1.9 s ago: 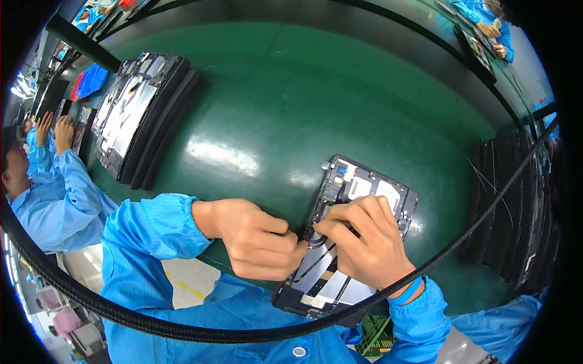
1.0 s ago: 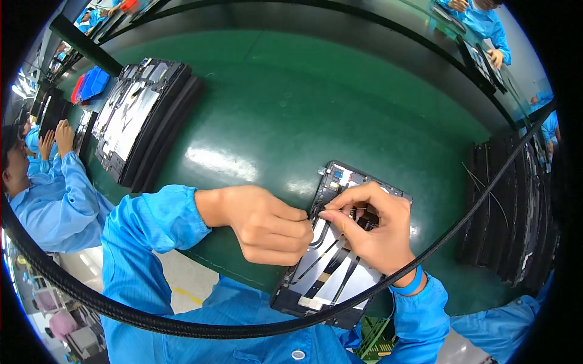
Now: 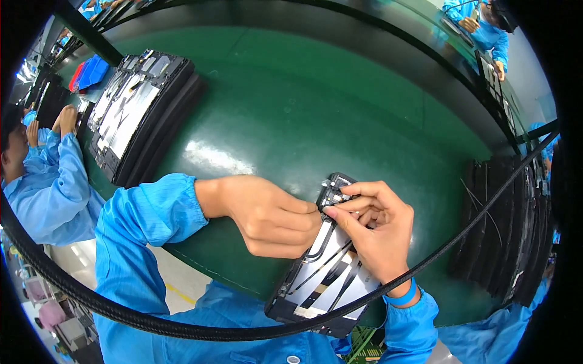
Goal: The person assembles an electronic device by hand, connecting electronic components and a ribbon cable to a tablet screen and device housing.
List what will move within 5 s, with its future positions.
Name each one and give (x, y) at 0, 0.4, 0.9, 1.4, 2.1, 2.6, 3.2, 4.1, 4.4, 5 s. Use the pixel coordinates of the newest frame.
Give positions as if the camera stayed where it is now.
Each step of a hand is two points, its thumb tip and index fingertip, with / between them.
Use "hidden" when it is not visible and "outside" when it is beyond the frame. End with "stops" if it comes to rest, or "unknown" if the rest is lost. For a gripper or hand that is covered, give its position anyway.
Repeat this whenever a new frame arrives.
open tablet assembly on black foam pad: (332, 255) (332, 256) (328, 255) (357, 270) (402, 130) (372, 43) (333, 43) stops
open tablet assembly on black foam pad: (523, 227) (523, 227) (523, 227) (523, 227) (523, 227) (526, 223) (516, 234) (343, 263) (338, 263) (337, 266)
left hand: (296, 236)/(303, 228) (294, 237)/(310, 224) (293, 238)/(310, 225) (296, 230)/(312, 220) (321, 178)/(344, 180) (330, 109)/(354, 93) (318, 118)/(337, 101) (317, 226)/(361, 175) (307, 233)/(359, 181) (302, 231)/(366, 186)
right hand: (330, 210)/(342, 190) (336, 211)/(345, 189) (335, 211)/(348, 187) (353, 198)/(365, 169) (484, 292)/(512, 271) (503, 281)/(530, 264) (478, 298)/(500, 267) (356, 215)/(353, 198) (356, 211)/(363, 209) (357, 234)/(364, 234)

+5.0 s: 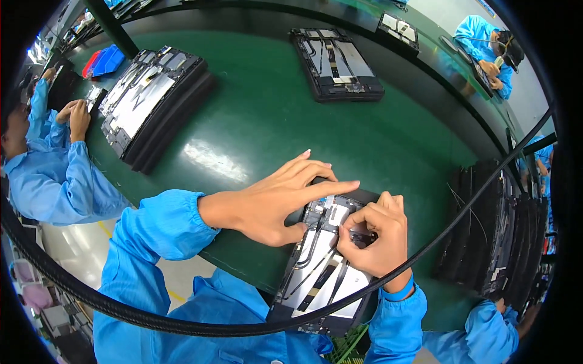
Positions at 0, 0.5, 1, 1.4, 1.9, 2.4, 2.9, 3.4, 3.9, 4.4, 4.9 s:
left hand: (294, 226)/(356, 186) (300, 224)/(349, 187) (291, 253)/(322, 252) (280, 277)/(314, 278) (285, 272)/(300, 268) (285, 238)/(310, 233) (292, 255)/(309, 233) (302, 253)/(323, 245) (314, 291)/(326, 274) (325, 291)/(360, 272) (335, 281)/(361, 266)
right hand: (346, 231)/(352, 231) (346, 233)/(354, 228) (346, 226)/(353, 224) (347, 232)/(354, 230) (350, 249)/(358, 244) (350, 250)/(358, 245) (350, 253)/(356, 246) (363, 238)/(368, 236) (374, 250)/(383, 251) (371, 248)/(389, 252) (372, 250)/(388, 255)

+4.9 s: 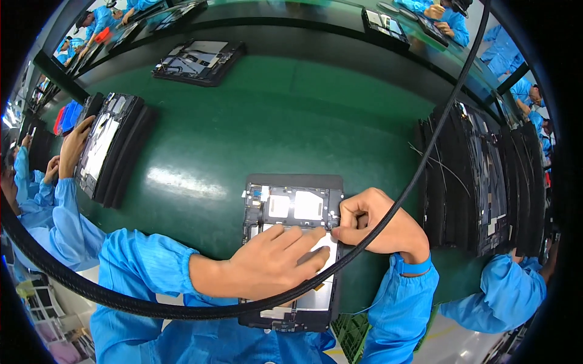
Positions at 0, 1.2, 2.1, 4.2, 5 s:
left hand: (303, 274)/(323, 253) (306, 275)/(313, 256) (303, 277)/(315, 253) (251, 260)/(257, 240) (234, 306)/(222, 290)
right hand: (335, 233)/(354, 235) (320, 216)/(322, 207) (320, 211)/(325, 201) (347, 216)/(341, 164) (276, 272)/(270, 268)

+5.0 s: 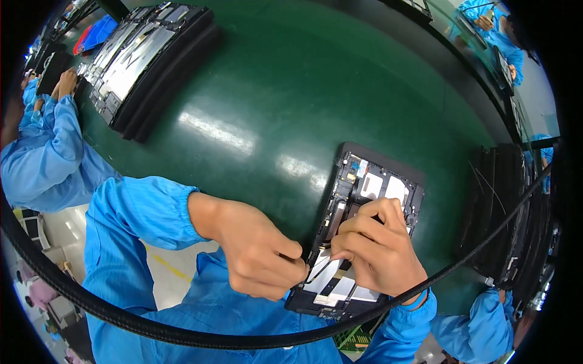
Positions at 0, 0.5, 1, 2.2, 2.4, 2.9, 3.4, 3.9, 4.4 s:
open tablet assembly on black foam pad: (358, 235) (360, 235) (364, 236) (373, 236) (377, 234) (384, 237) (372, 240) (371, 237) (393, 238)
left hand: (284, 286)/(271, 266) (280, 287)/(288, 268) (290, 280)/(283, 263) (298, 263)/(292, 242) (303, 260)/(296, 238) (312, 231)/(310, 209) (314, 225)/(306, 207) (317, 227)/(308, 207) (308, 226)/(307, 204)
right hand: (339, 254)/(339, 250) (341, 257)/(342, 253) (349, 239)/(340, 232) (338, 213)/(347, 203) (342, 208)/(350, 199) (343, 187)/(349, 169) (345, 193)/(349, 169) (345, 191)/(349, 166) (338, 188)/(345, 168)

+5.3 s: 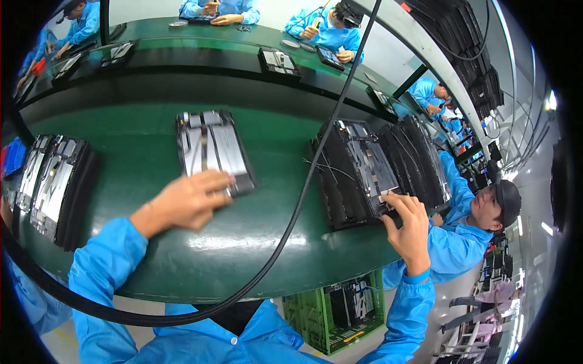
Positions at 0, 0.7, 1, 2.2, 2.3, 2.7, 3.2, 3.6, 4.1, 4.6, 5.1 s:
open tablet assembly on black foam pad: (213, 151) (123, 111) stops
open tablet assembly on black foam pad: (368, 167) (365, 164) (365, 155) (204, 259) (205, 258) (201, 257) (200, 261) (198, 259) (193, 252) stops
left hand: (207, 208)/(227, 197) (181, 155)/(188, 146) (182, 154)/(189, 145) (175, 232)/(192, 187) (176, 235)/(196, 185) (175, 244)/(194, 192) (175, 244)/(194, 192) (175, 245)/(193, 188) (166, 251)/(179, 231) (173, 260)/(178, 241) (178, 262)/(185, 242)
right hand: (380, 223)/(389, 191) (375, 209)/(380, 182) (384, 196)/(385, 169) (202, 207)/(194, 191) (205, 211)/(197, 198) (204, 211)/(207, 203) (202, 219)/(201, 211) (209, 231)/(210, 225) (212, 234)/(211, 228) (212, 242)/(213, 235) (210, 235)/(211, 228)

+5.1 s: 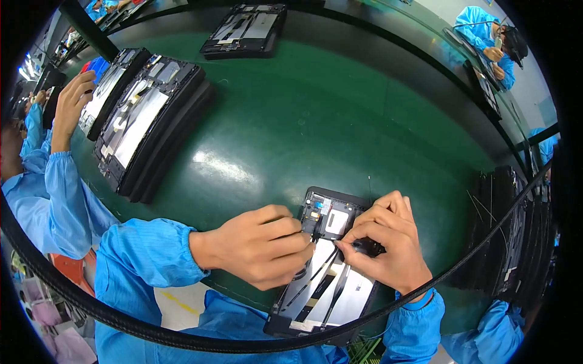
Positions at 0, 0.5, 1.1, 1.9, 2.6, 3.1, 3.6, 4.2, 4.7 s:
left hand: (290, 260)/(312, 244) (302, 281)/(322, 272) (323, 307)/(343, 295) (329, 311)/(349, 296) (335, 289)/(357, 274) (336, 291)/(359, 275) (335, 293)/(347, 279) (341, 290)/(346, 279) (345, 290)/(347, 277)
right hand: (345, 244)/(352, 240) (354, 238)/(365, 241) (369, 238)/(375, 237) (382, 254)/(391, 259) (384, 264)/(393, 266) (381, 264)/(391, 267) (377, 247)/(382, 248) (373, 243)/(375, 236) (382, 262)/(384, 208)

